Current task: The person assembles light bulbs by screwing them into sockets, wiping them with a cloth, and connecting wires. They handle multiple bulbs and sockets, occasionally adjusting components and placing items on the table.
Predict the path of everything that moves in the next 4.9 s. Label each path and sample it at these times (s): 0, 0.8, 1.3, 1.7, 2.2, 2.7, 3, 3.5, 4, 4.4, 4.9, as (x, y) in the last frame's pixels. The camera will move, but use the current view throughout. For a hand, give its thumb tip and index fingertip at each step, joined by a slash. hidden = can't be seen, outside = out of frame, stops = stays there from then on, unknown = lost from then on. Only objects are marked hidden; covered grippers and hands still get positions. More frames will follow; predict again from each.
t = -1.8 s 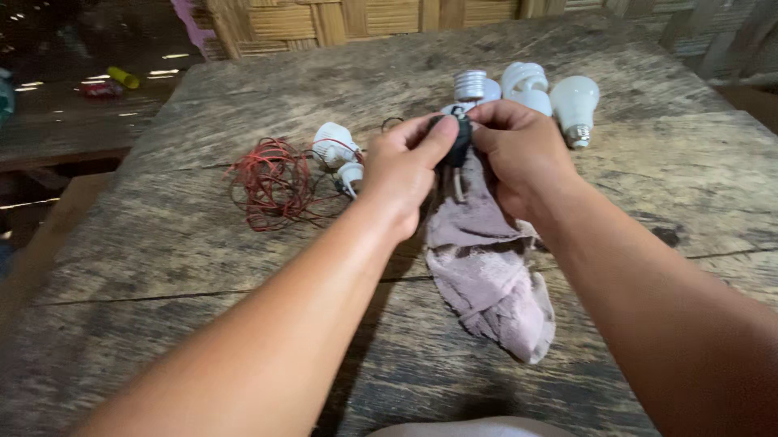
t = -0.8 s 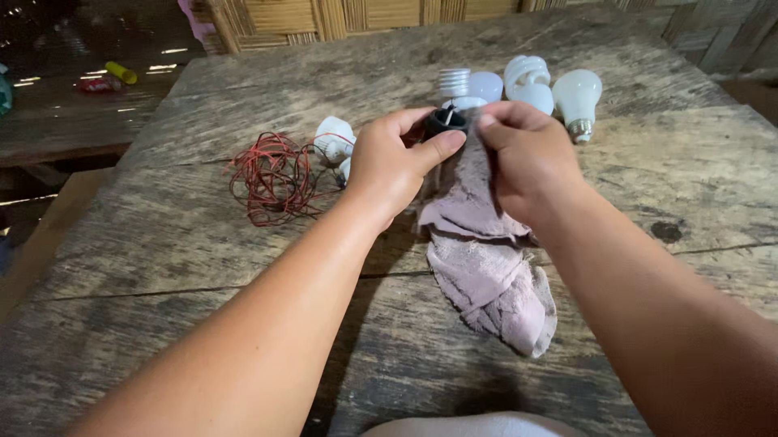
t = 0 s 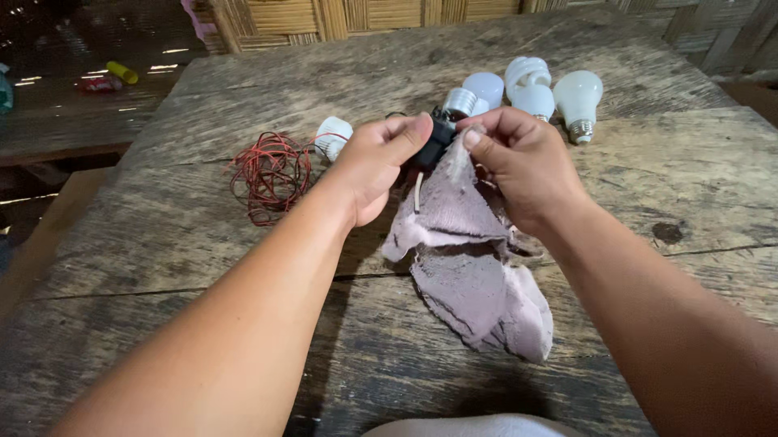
black bulb socket with metal screw shell and short wires: (433, 140) (364, 112) (368, 121) (387, 121) (379, 120) (404, 107) (433, 116) (433, 118) (389, 115) (377, 117) (384, 103)
pale pink cloth: (468, 249) (484, 235) (482, 244) stops
left hand: (425, 120)/(439, 128) (343, 97)/(354, 94) (342, 111)/(354, 112) (364, 111)/(379, 114) (377, 105)/(378, 108) (424, 119)/(398, 83) (455, 138)/(432, 86) (453, 131)/(438, 99) (394, 99)/(389, 104) (383, 99)/(375, 104) (391, 102)/(363, 86)
right hand: (464, 134)/(457, 131) (516, 184)/(522, 184) (489, 152)/(488, 133) (436, 154)/(444, 149) (437, 158)/(444, 156) (466, 160)/(454, 141) (453, 91)/(442, 70) (463, 84)/(460, 80) (422, 161)/(438, 153) (432, 173)/(441, 169) (427, 143)/(439, 123)

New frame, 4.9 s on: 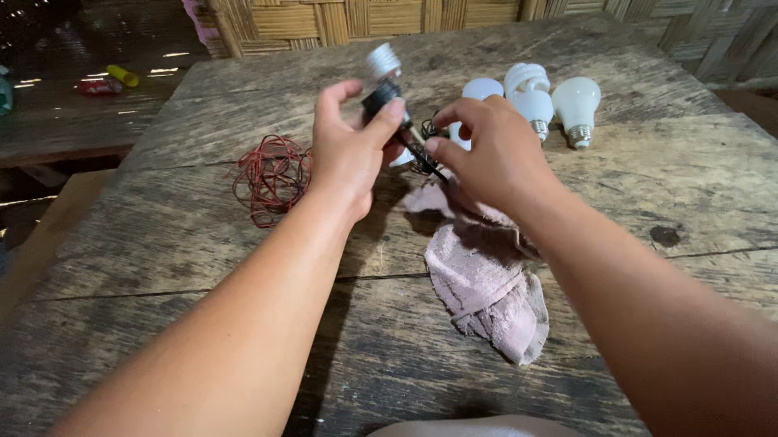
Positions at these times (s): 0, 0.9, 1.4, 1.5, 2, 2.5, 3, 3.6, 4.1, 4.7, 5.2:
black bulb socket with metal screw shell and short wires: (387, 108) (411, 92) (413, 112) (412, 112) (420, 117) (426, 109) (395, 87) (388, 91) (394, 100) (436, 110) (430, 116)
left hand: (394, 106)/(366, 90) (434, 120)/(403, 61) (427, 136)/(410, 78) (427, 140)/(412, 90) (428, 144)/(424, 93) (441, 134)/(426, 88) (388, 80)/(390, 86) (377, 86)/(385, 89) (388, 95)/(383, 70) (454, 138)/(445, 73) (430, 144)/(430, 88)
right hand: (429, 147)/(441, 128) (430, 74)/(439, 53) (441, 111)/(426, 65) (439, 115)/(432, 66) (449, 123)/(442, 92) (449, 101)/(443, 75) (415, 128)/(421, 137) (401, 148)/(388, 128) (415, 160)/(404, 138) (456, 75)/(451, 80) (455, 94)/(444, 90)

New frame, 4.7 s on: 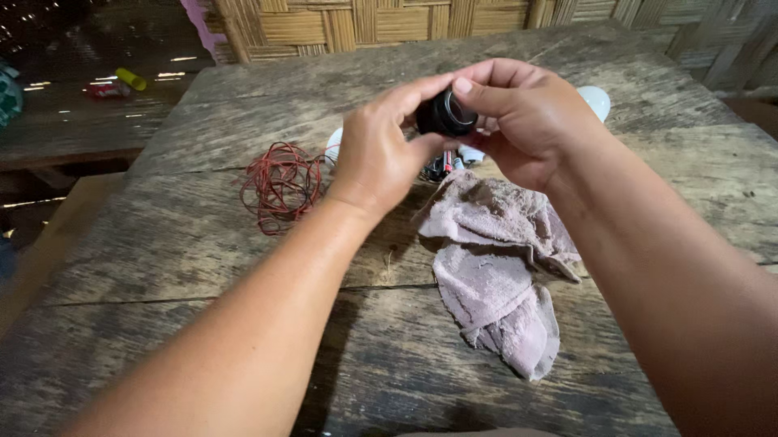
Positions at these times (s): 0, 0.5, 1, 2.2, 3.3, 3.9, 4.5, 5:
black bulb socket with metal screw shell and short wires: (444, 114) (437, 121) (419, 117) (376, 115) (325, 133) (388, 145) (449, 131) (452, 136)
pale pink cloth: (494, 256) (494, 256) (494, 256) (494, 256) (494, 256) (494, 256) (511, 239) (503, 244)
left hand: (461, 143)/(453, 77) (437, 149)/(438, 93) (439, 141)/(418, 88) (380, 93)/(372, 96) (331, 119)/(309, 124) (390, 135)/(392, 136) (457, 150)/(453, 119) (466, 163)/(462, 132)
right hand: (463, 79)/(459, 84) (463, 99)/(451, 94) (461, 103)/(453, 93) (403, 154)/(410, 168) (468, 150)/(458, 148) (559, 164)/(563, 177) (527, 111)/(525, 114) (475, 141)/(481, 129)

